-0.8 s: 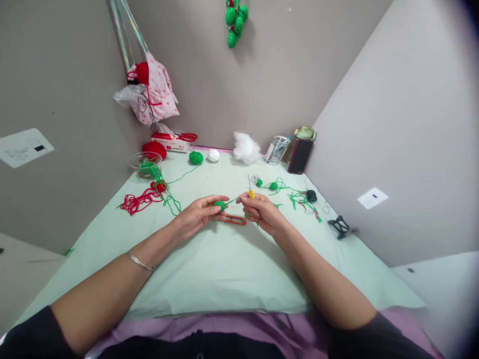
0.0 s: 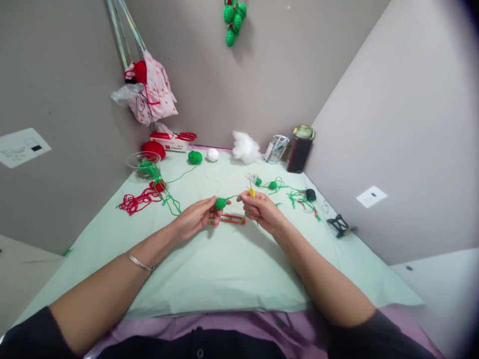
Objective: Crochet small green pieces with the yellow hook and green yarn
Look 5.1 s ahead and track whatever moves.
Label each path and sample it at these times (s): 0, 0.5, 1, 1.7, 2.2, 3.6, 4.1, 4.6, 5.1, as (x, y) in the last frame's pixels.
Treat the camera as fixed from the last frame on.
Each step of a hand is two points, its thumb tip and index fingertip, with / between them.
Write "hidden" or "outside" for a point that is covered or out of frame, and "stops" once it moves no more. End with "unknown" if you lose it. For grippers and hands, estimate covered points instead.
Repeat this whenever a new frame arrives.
yellow crochet hook: (252, 192) (249, 195) (285, 180) (269, 183) (249, 196) (271, 183) (210, 172) (203, 138) (238, 161)
loose bundle of green yarn: (147, 169) (147, 169) (147, 169) (147, 169) (147, 169) (157, 172) (181, 177) (180, 148) (211, 177)
small green crocheted ball: (221, 203) (218, 204) (264, 188) (248, 189) (221, 192) stops
clear plastic bowl: (143, 165) (143, 165) (143, 165) (143, 165) (143, 165) (151, 170) (177, 178) (174, 182) (147, 166)
left hand: (222, 196)/(227, 207) (225, 207)/(219, 203) (217, 196)/(219, 202) (199, 182)/(214, 190) (187, 175)/(203, 179) (192, 177)/(193, 175) (210, 196)/(211, 190) (169, 167)/(169, 164) (161, 166)/(155, 159)
right hand: (239, 196)/(239, 201) (239, 198)/(239, 203) (274, 178)/(274, 180) (257, 186)/(252, 186) (236, 203)/(237, 206) (255, 184)/(256, 193) (196, 176)/(197, 175) (183, 134)/(192, 146) (228, 159)/(227, 164)

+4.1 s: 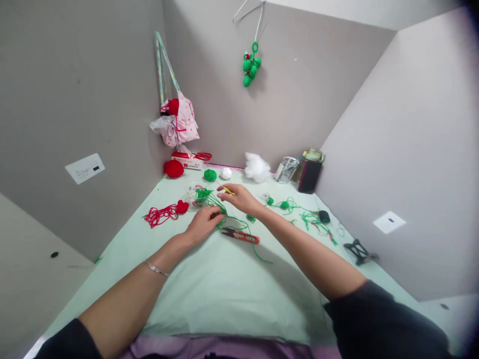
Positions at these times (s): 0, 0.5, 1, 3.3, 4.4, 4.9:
yellow crochet hook: (228, 190) (224, 161) (255, 183) hidden (234, 225) (247, 222)
loose bundle of green yarn: (203, 194) (205, 170) (231, 197) (300, 189) (264, 216) (254, 215)
clear plastic bowl: (198, 195) (195, 198) (172, 183) stops
left hand: (227, 213)/(227, 207) (192, 185)/(191, 181) (184, 184)/(178, 176) (184, 189)/(184, 187) (225, 208)/(222, 209) (158, 172)/(157, 170)
right hand: (216, 195)/(216, 193) (208, 157)/(214, 167) (247, 180)/(244, 184) (290, 183)/(301, 193) (224, 226)/(228, 228) unknown

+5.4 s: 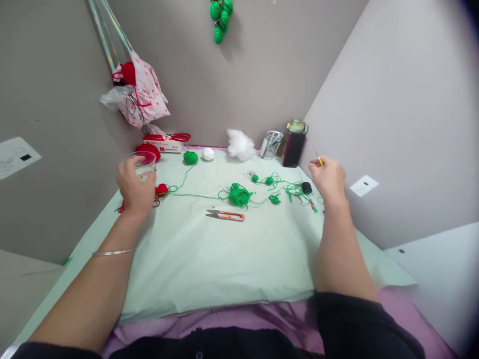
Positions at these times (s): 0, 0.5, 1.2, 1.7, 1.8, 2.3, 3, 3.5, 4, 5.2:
yellow crochet hook: (241, 197) (251, 194) (275, 168) (317, 167) (319, 173) (244, 182) (281, 157) (333, 151) (321, 155) hidden
loose bundle of green yarn: (239, 195) (239, 195) (244, 188) (209, 191) (208, 191) (207, 195) (218, 185) (210, 165) (213, 188) (224, 184)
left hand: (156, 168)/(150, 161) (224, 202)/(223, 195) (190, 156)/(190, 158) (103, 138)/(98, 142) (110, 146)/(106, 148) (190, 186)/(193, 182) (189, 170)/(186, 171) (161, 154)/(157, 155) (178, 168)/(173, 167) (142, 154)/(135, 158)

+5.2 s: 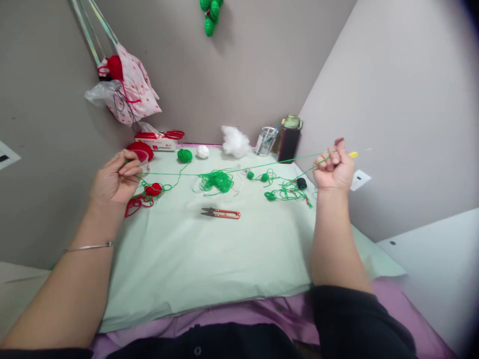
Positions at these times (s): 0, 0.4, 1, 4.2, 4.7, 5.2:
yellow crochet hook: hidden (352, 159) (254, 183) (232, 187) (226, 194) (226, 192)
loose bundle of green yarn: (219, 182) (238, 192) (237, 192) (180, 174) stops
left hand: (132, 153)/(124, 157) (121, 157)/(111, 159) (202, 198)/(201, 200) (164, 168)/(166, 177) (199, 189)/(191, 198) (214, 198)/(212, 204)

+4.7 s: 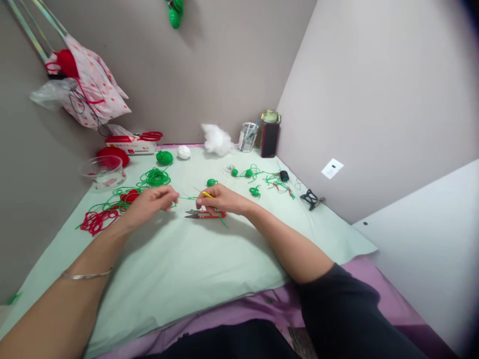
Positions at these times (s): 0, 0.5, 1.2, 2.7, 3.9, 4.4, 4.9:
yellow crochet hook: (207, 194) (208, 193) (251, 174) hidden (282, 175) (274, 170) (248, 160)
small green crocheted leaf piece: (254, 190) (254, 190) (244, 183) (218, 185) stops
left hand: (179, 193)/(172, 203) (195, 200)/(196, 206) (193, 200)/(191, 213) stops
right hand: (194, 203)/(200, 210) (197, 198)/(202, 207) (244, 179)/(245, 179) (247, 176)/(251, 172) (270, 182)/(273, 178) (265, 178)/(268, 173) (239, 163)/(243, 159)

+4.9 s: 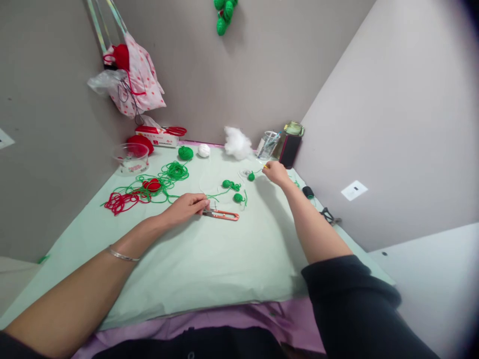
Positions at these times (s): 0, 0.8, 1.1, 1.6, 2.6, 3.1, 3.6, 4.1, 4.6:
yellow crochet hook: (266, 167) (232, 167) (233, 176) (242, 188) (236, 194) stops
small green crocheted ball: (238, 197) (212, 170) (196, 163) (191, 161) stops
small green crocheted leaf piece: (236, 186) (227, 169) stops
left hand: (211, 201)/(207, 212) (211, 199)/(207, 210) (213, 199)/(210, 210) (219, 206)/(217, 218) (222, 201)/(217, 206) (224, 202)/(221, 199) (222, 202)/(217, 205) (225, 205)/(220, 208) (223, 200)/(218, 205)
right hand: (257, 168)/(261, 165) (224, 172)/(227, 167) (221, 178)/(218, 183) (229, 192)/(230, 194) (221, 200)/(223, 200) (220, 198)/(226, 199) (219, 197)/(225, 200) (220, 196)/(227, 199) (219, 201)/(226, 200)

